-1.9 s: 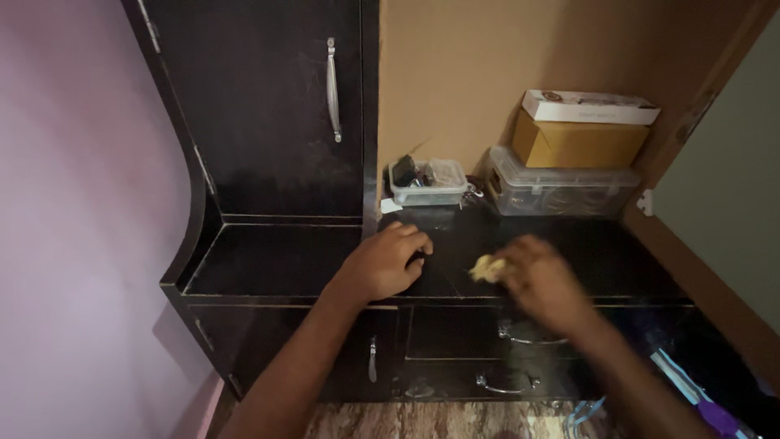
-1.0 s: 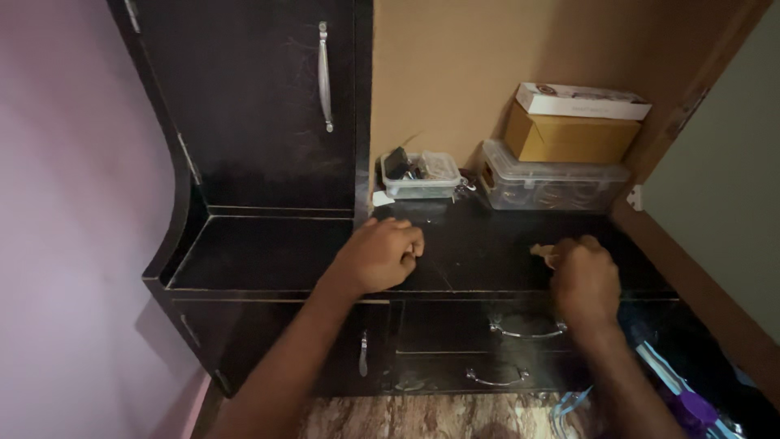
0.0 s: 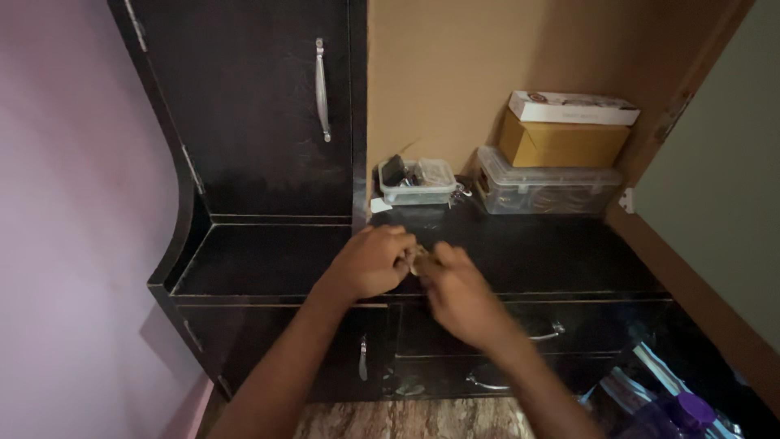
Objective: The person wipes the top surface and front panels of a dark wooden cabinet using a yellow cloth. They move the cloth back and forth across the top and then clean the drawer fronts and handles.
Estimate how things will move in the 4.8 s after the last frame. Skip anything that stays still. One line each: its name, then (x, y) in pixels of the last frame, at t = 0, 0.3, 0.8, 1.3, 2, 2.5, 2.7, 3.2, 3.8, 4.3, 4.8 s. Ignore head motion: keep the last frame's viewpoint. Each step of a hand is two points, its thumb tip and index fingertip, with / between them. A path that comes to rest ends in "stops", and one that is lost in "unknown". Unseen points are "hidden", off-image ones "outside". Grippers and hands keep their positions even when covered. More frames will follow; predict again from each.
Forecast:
yellow cloth: (418, 260) (539, 253) (495, 265) (419, 244) (417, 260) (471, 243) (419, 259) (465, 246) (547, 252) (491, 264) (422, 248)
right hand: (430, 283)/(422, 274) (559, 271)/(545, 253) (514, 281)/(503, 274) (438, 278)/(423, 256) (438, 286)/(422, 281) (476, 254)/(465, 248) (438, 286)/(422, 271) (467, 261)/(451, 251) (538, 253)/(545, 262) (509, 289)/(486, 270) (433, 295)/(413, 269)

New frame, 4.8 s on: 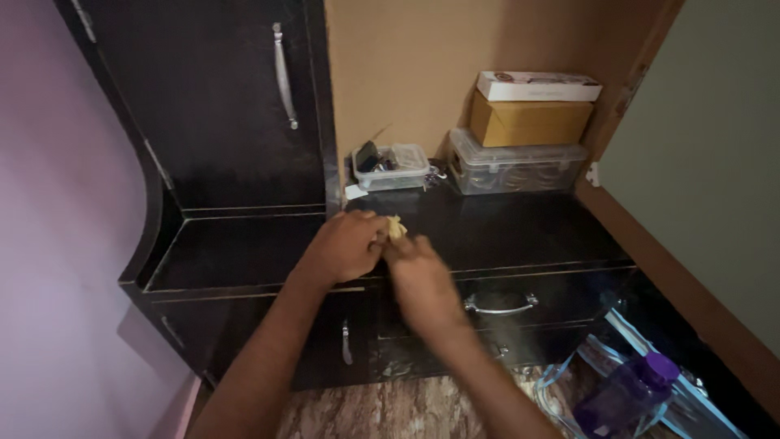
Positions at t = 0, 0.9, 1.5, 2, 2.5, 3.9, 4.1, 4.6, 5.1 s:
yellow cloth: (395, 228) (443, 241) (403, 244) (486, 263) (523, 268) (403, 334) (452, 310) (547, 319) (458, 303)
right hand: (408, 273)/(387, 249) (473, 278)/(443, 254) (408, 292)/(390, 265) (479, 287)/(476, 277) (505, 286)/(515, 281) (422, 352)/(416, 342) (449, 330)/(453, 321) (533, 322)/(541, 318) (446, 328)/(447, 313)

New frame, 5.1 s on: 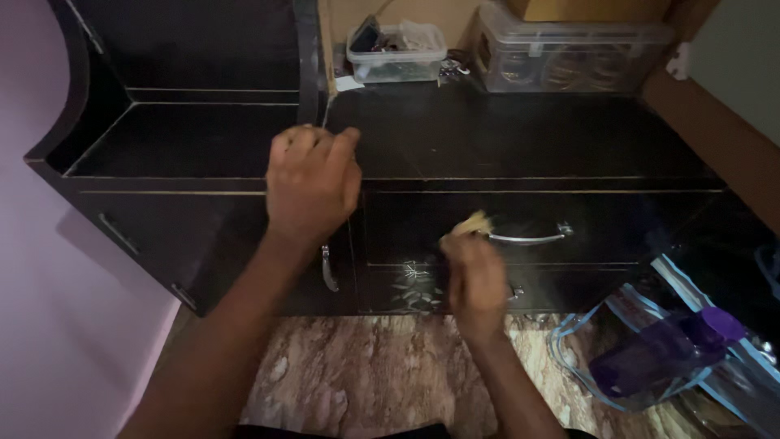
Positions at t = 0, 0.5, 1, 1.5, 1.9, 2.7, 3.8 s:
yellow cloth: (470, 227) (484, 242) (492, 248) (494, 255) (511, 227) (517, 215) (572, 233)
left hand: (350, 153)/(353, 129) (363, 157)/(356, 136) (369, 159)/(355, 141) stops
right hand: (453, 256)/(455, 238) (476, 257)/(480, 250) (493, 263)/(500, 248) (486, 268)/(487, 261) (505, 256)/(503, 237) (509, 246)/(501, 226) (583, 248)/(580, 234)

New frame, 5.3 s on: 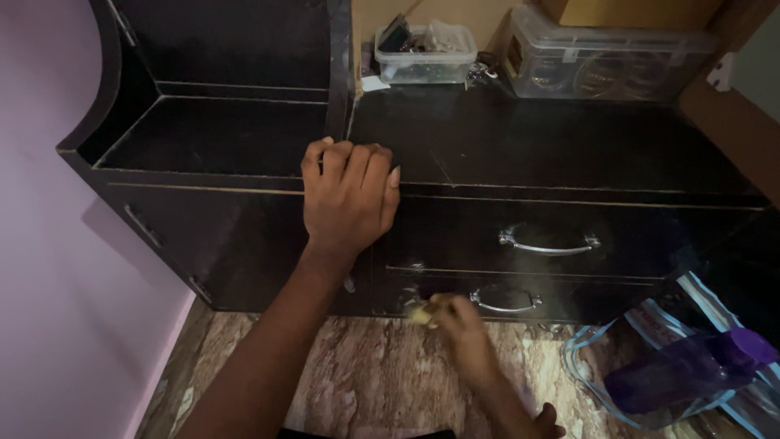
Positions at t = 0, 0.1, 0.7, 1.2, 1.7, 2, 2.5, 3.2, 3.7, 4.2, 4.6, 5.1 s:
yellow cloth: (424, 313) (429, 304) (440, 288) (524, 290) (576, 283) (520, 284) (567, 299) (663, 296) (535, 282) (609, 317) (707, 247) (696, 250)
left hand: (395, 166)/(382, 155) (395, 167)/(382, 154) (395, 169)/(383, 152) (393, 167)/(381, 153) (393, 168)/(380, 154) (394, 170)/(383, 154) (393, 169)/(379, 156) (391, 168)/(380, 155) (394, 169)/(382, 157) (395, 167)/(385, 152) (393, 168)/(383, 154) (410, 185)/(391, 158)
right hand: (447, 321)/(437, 309) (436, 314)/(433, 303) (436, 295)/(440, 291) (514, 287)/(522, 288) (570, 281)/(585, 279) (518, 289)/(526, 283) (563, 300)/(581, 292) (644, 296)/(661, 292) (543, 295)/(549, 277) (628, 293)/(631, 295) (700, 249)/(719, 248) (690, 255)/(708, 256)

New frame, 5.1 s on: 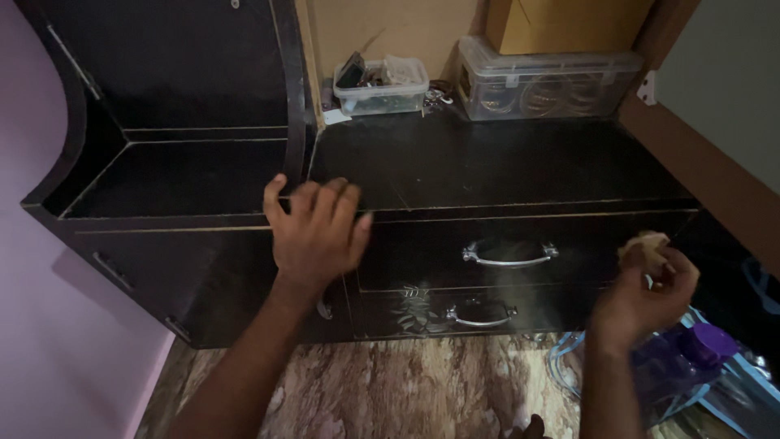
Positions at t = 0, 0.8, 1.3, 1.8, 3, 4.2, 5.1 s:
yellow cloth: (645, 251) (642, 267) (692, 235) (675, 261) (659, 262) (599, 312) (544, 338)
left hand: (369, 211)/(351, 187) (460, 236)/(464, 198) (460, 238)/(466, 201) (457, 237)/(466, 203) stops
right hand: (639, 256)/(656, 256) (634, 265)/(653, 266) (666, 243)/(677, 234) (661, 257)/(673, 248) (645, 271)/(655, 258) (589, 303)/(595, 303) (502, 325)/(501, 322)

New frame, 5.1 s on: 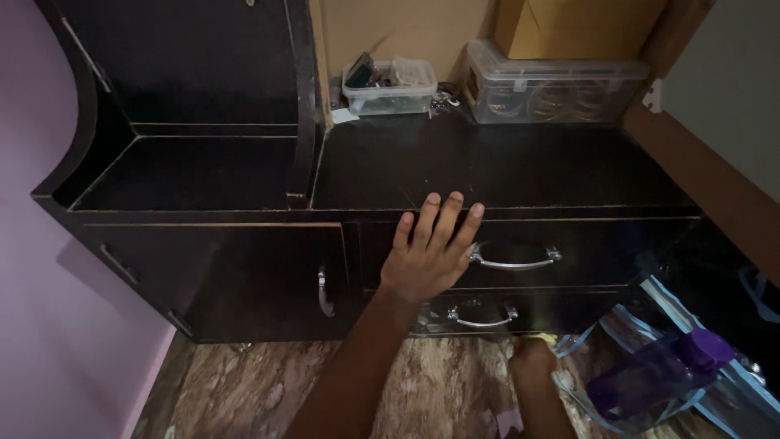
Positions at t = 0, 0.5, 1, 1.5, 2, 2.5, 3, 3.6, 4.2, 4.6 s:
yellow cloth: (544, 339) (544, 340) (449, 345) (469, 342) (539, 337) (524, 340) (523, 326) (487, 335) (492, 334) (556, 316)
right hand: (503, 326)/(501, 323) (514, 328)/(518, 326) (457, 357)/(452, 346) (486, 350)/(483, 339) (512, 333)/(515, 328) (502, 335)/(506, 333) (520, 323)/(525, 324) (482, 333)/(476, 333) (473, 333)/(473, 330) (544, 311)/(560, 311)

